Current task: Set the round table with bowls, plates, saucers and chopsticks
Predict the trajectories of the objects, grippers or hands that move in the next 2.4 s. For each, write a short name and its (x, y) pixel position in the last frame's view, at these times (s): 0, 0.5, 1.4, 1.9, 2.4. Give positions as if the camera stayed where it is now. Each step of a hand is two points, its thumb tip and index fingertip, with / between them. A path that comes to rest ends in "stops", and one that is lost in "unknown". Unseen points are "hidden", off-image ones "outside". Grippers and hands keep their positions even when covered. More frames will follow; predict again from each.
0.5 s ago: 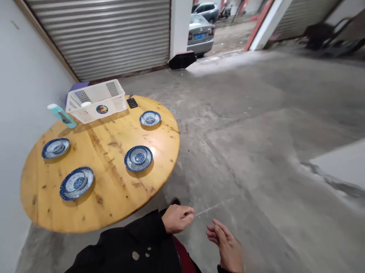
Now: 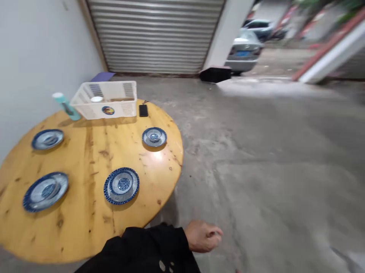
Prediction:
left hand: (217, 240)/(222, 237) (203, 173)/(205, 172) (204, 114)/(205, 116) (185, 103)/(185, 105) (165, 91)/(163, 96)

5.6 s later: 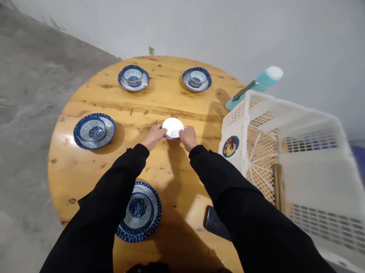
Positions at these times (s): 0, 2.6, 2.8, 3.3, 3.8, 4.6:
small white saucer with green motif: (173, 127) (187, 152) (189, 212) (183, 233) (182, 231) (177, 233)
left hand: (168, 132)/(168, 130) (171, 163)/(178, 150) (176, 215)/(177, 217) (174, 236)/(173, 248) (173, 237)/(173, 247) outside
right hand: (178, 131)/(176, 131) (194, 154)/(192, 158) (194, 209)/(191, 207) (191, 231)/(190, 232) (191, 231)/(188, 224) outside

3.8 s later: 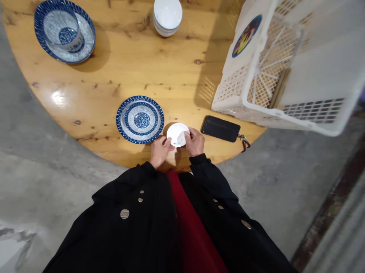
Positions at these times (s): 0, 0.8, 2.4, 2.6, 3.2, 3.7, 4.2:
small white saucer with green motif: (168, 11) (168, 11) hidden hidden hidden (102, 93) (102, 90)
left hand: (171, 139)/(171, 145) (152, 180)/(151, 176) (101, 102)/(109, 106) (107, 94)/(112, 98) (93, 74)/(101, 83) (89, 88)/(87, 93) (89, 87)/(87, 92)
right hand: (186, 133)/(184, 132) (182, 173)/(177, 169) unknown

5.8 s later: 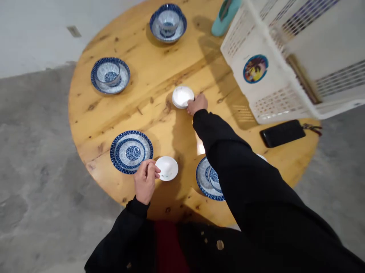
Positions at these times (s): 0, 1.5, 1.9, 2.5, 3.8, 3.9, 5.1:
small white floral saucer: hidden hidden (146, 74) (154, 63) (112, 106) (116, 109) (117, 112)
left hand: (152, 162)/(156, 164) (31, 156)/(48, 155) (49, 115)/(62, 118) (85, 91)/(93, 96) (108, 109)/(102, 111) (108, 110)/(101, 112) (104, 107)/(99, 111)

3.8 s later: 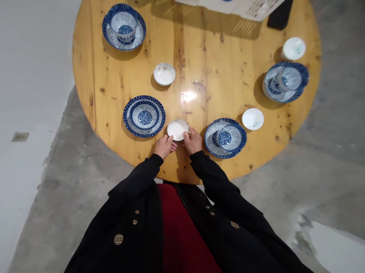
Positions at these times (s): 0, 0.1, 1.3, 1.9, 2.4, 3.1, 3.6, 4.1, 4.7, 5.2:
small white floral saucer: (164, 74) (164, 74) (164, 74) (164, 74) (170, 81) (104, 161) (71, 136) (79, 87) (112, 62) (119, 63)
left hand: (173, 136)/(172, 143) (173, 137)/(172, 144) (172, 138)/(171, 145) (160, 149)/(161, 154) (161, 155)/(162, 159) (79, 175)/(88, 175) (68, 142)/(79, 146) (76, 92)/(81, 101) (113, 68)/(109, 73) (120, 66)/(116, 70)

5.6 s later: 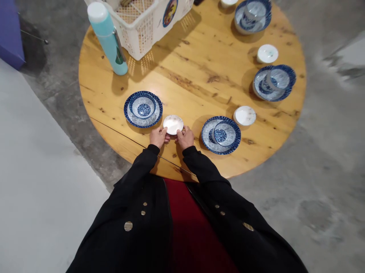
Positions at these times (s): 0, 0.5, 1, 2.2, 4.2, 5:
left hand: (168, 127)/(167, 133) (169, 127)/(166, 133) (168, 127)/(165, 133) (173, 154)/(168, 160) outside outside
right hand: (178, 130)/(178, 126) (178, 131)/(179, 126) (177, 129)/(179, 127) (202, 171)/(197, 167) outside outside

